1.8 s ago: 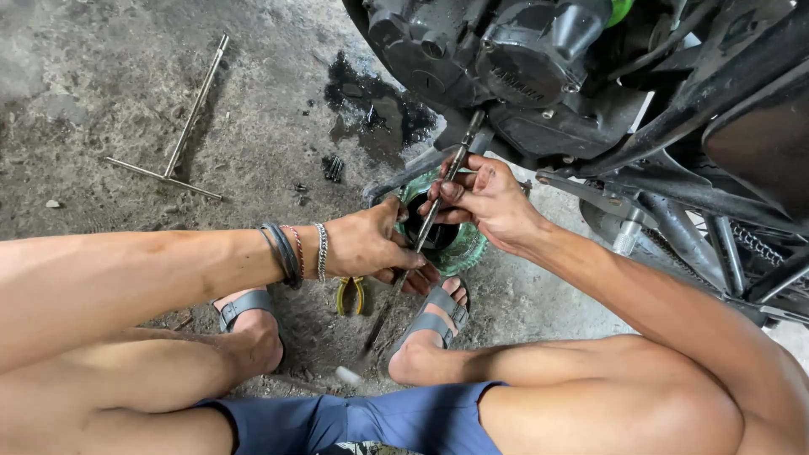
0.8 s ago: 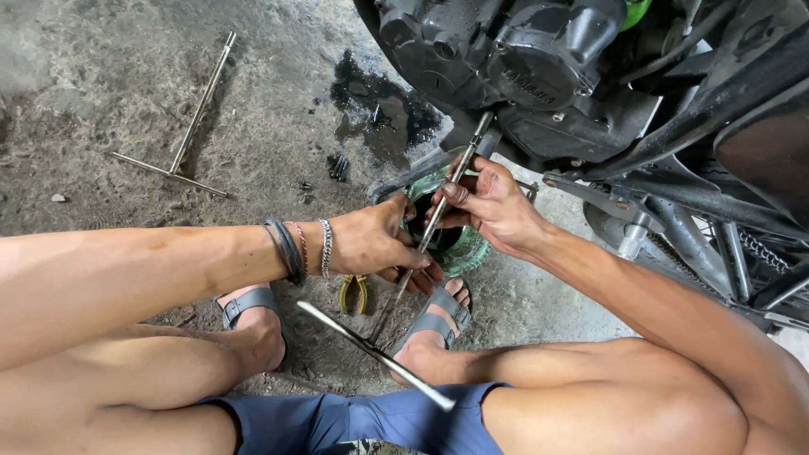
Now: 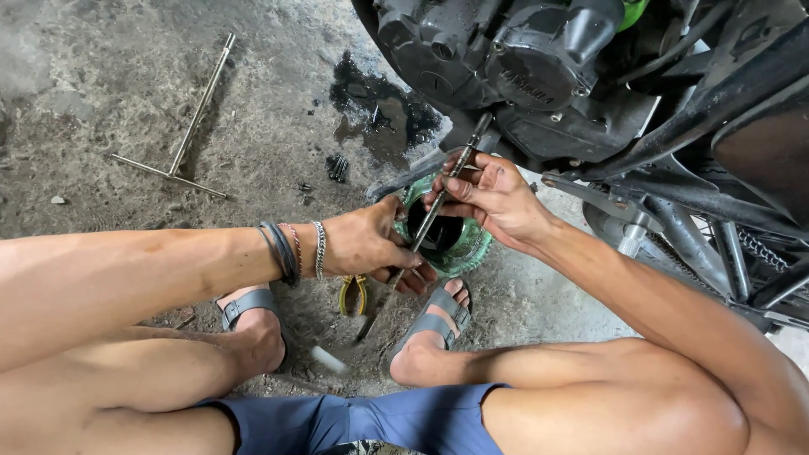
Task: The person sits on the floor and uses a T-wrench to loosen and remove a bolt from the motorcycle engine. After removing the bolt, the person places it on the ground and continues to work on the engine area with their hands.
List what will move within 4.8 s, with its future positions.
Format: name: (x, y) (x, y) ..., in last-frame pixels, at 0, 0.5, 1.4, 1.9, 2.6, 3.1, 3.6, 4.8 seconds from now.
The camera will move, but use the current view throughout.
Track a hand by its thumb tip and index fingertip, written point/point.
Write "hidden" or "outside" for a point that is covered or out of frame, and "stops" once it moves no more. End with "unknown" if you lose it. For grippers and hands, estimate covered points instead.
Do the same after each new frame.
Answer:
metal T-handle socket wrench: (423, 233) (402, 233) (352, 227) (367, 236) (366, 222) (362, 222) (364, 224) (382, 195)
left hand: (423, 267)/(416, 228) (404, 268)/(397, 233) (336, 257)/(343, 262) (347, 249)/(351, 248) (341, 245)/(343, 243) (334, 242)/(334, 240) (329, 273)/(336, 275) (372, 262)/(346, 286)
right hand: (445, 179)/(445, 169) (484, 141)/(459, 143) (489, 123)/(471, 112) (485, 120)/(469, 117) (482, 117)/(474, 123) (473, 143)/(462, 144) (454, 168)/(414, 151) (457, 109)/(422, 103)

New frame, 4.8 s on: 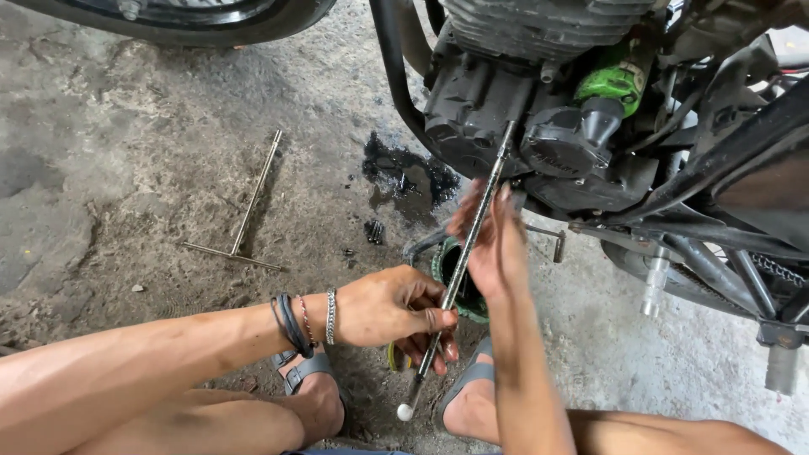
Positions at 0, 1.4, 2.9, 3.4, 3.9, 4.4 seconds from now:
metal T-handle socket wrench: (461, 265) (480, 260) (477, 257) (469, 260) (487, 266) (476, 259)
left hand: (461, 321)/(441, 343) (433, 405)/(392, 401) (423, 386)/(403, 404) (435, 409)/(387, 387) (471, 419)/(419, 399) (446, 336)/(434, 338)
right hand: (502, 188)/(472, 186) (439, 389)/(456, 399) (437, 389)/(471, 406) (454, 409)/(444, 433) (488, 259)/(467, 240) (472, 250)/(467, 248)

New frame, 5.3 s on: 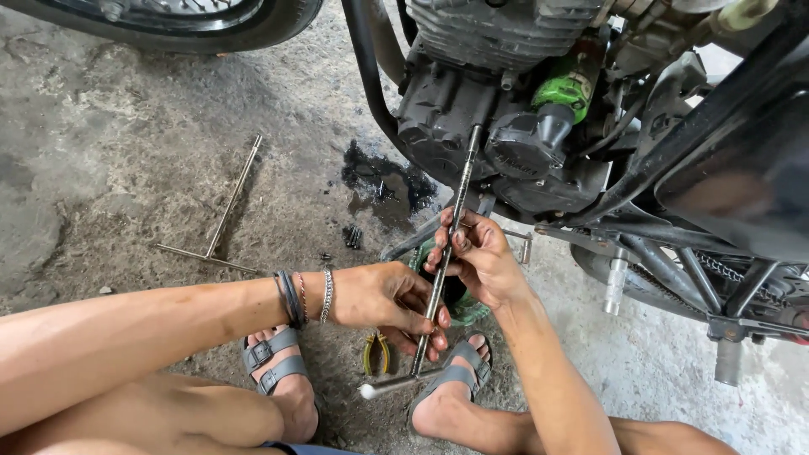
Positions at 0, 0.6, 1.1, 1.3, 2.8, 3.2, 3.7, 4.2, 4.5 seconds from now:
left hand: (441, 332)/(444, 332) (427, 324)/(423, 326) (439, 328)/(439, 332) (436, 327)/(424, 327) (434, 329)/(438, 330) (428, 326)/(431, 334) (432, 320)/(435, 326) (423, 317)/(440, 298) (425, 326)/(428, 277)
right hand: (452, 227)/(442, 221) (450, 226)/(444, 216) (450, 224)/(443, 213) (450, 221)/(446, 213) (451, 211)/(445, 209) (455, 209)/(442, 206) (448, 215)/(439, 211) (445, 223)/(442, 207) (443, 220)/(438, 210)

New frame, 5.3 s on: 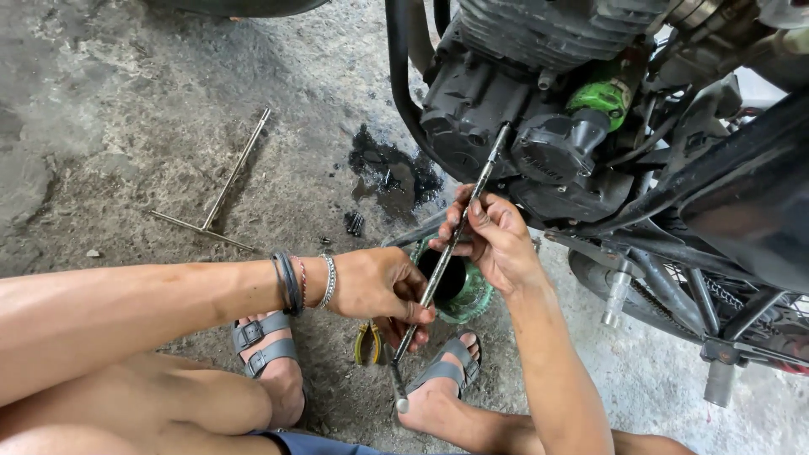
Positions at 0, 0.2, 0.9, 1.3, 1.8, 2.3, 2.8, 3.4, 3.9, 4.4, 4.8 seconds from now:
metal T-handle socket wrench: (450, 246) (450, 247) (453, 248) (452, 249) (475, 252) (473, 258) (436, 249) stops
left hand: (437, 322)/(424, 325) (433, 314)/(432, 328) (422, 337)/(436, 312) (432, 337)/(434, 294) (453, 384)/(452, 362) (458, 359)/(432, 363) (413, 327)/(387, 352) (408, 331)/(396, 340) (405, 327)/(389, 337) (401, 307)/(389, 336) (412, 317)/(390, 331)
right hand: (470, 200)/(456, 198) (461, 220)/(450, 214) (455, 223)/(455, 217) (454, 222)/(457, 214) (459, 200)/(464, 216) (463, 194)/(466, 209) (443, 254)/(422, 225) (432, 244)/(425, 237) (433, 246)/(427, 230) (429, 241)/(427, 227) (439, 236)/(434, 224)

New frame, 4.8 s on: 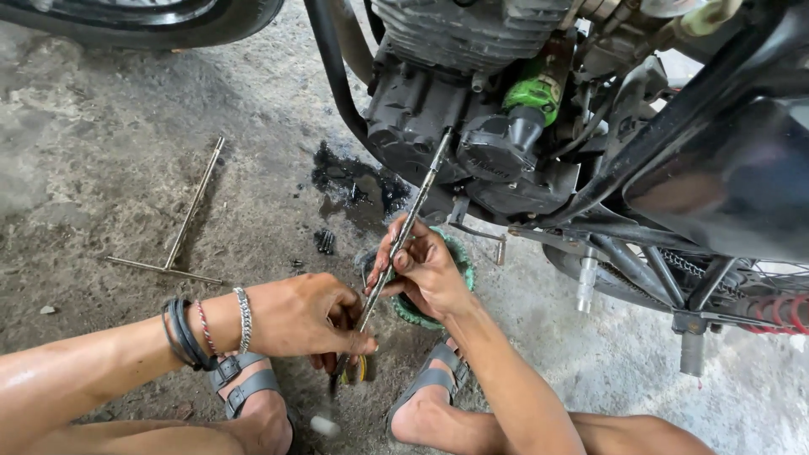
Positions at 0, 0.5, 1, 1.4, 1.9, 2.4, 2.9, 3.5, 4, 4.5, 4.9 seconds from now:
metal T-handle socket wrench: (393, 257) (391, 256) (392, 256) (423, 260) (416, 268) (419, 261) (415, 265) (406, 262) (402, 260) stops
left hand: (372, 335)/(352, 352) (371, 334)/(367, 335) (362, 334)/(373, 307) (377, 339)/(370, 300) (397, 375)/(371, 378) (398, 378)/(365, 375) (395, 381)/(366, 377) (397, 374)/(386, 384) (381, 340)/(386, 319) (376, 345)/(380, 290) (373, 350)/(379, 293)
right hand: (395, 248)/(391, 236) (396, 246)/(395, 233) (397, 239)/(390, 231) (420, 216)/(418, 247) (400, 210)/(398, 227) (404, 200)/(408, 234) (407, 202)/(413, 229) (405, 271)/(399, 262) (401, 261)/(394, 250) (399, 254)/(389, 243) (397, 255)/(396, 249)

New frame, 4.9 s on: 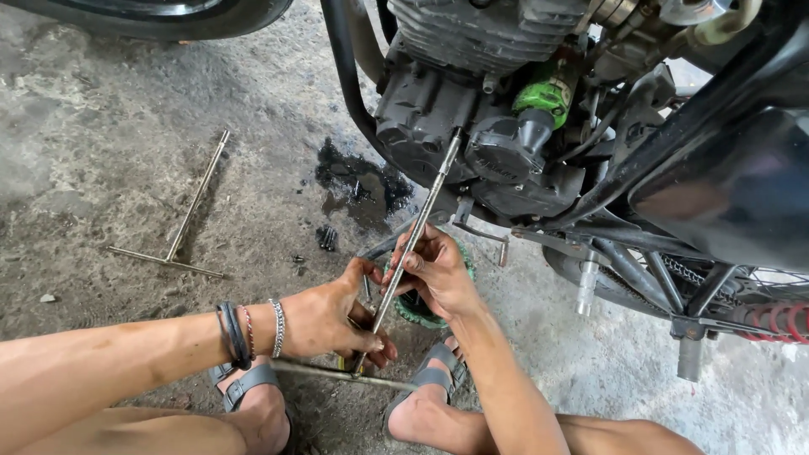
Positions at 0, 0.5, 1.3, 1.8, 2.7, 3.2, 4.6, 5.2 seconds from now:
metal T-handle socket wrench: (407, 253) (406, 252) (404, 254) (407, 254) (386, 273) (309, 312) (337, 327) (340, 244)
left hand: (378, 345)/(385, 289) (385, 339)/(385, 290) (387, 323)/(380, 288) (393, 336)/(379, 282) (374, 336)/(363, 301) (306, 328)/(303, 319) outside/(386, 426) (318, 259)/(310, 263)
right hand: (404, 252)/(402, 246) (402, 248)/(398, 240) (402, 256)/(398, 240) (406, 250)/(403, 242) (354, 318)/(358, 311) (420, 375)/(417, 364) (466, 316)/(450, 313) (459, 309)/(436, 292)

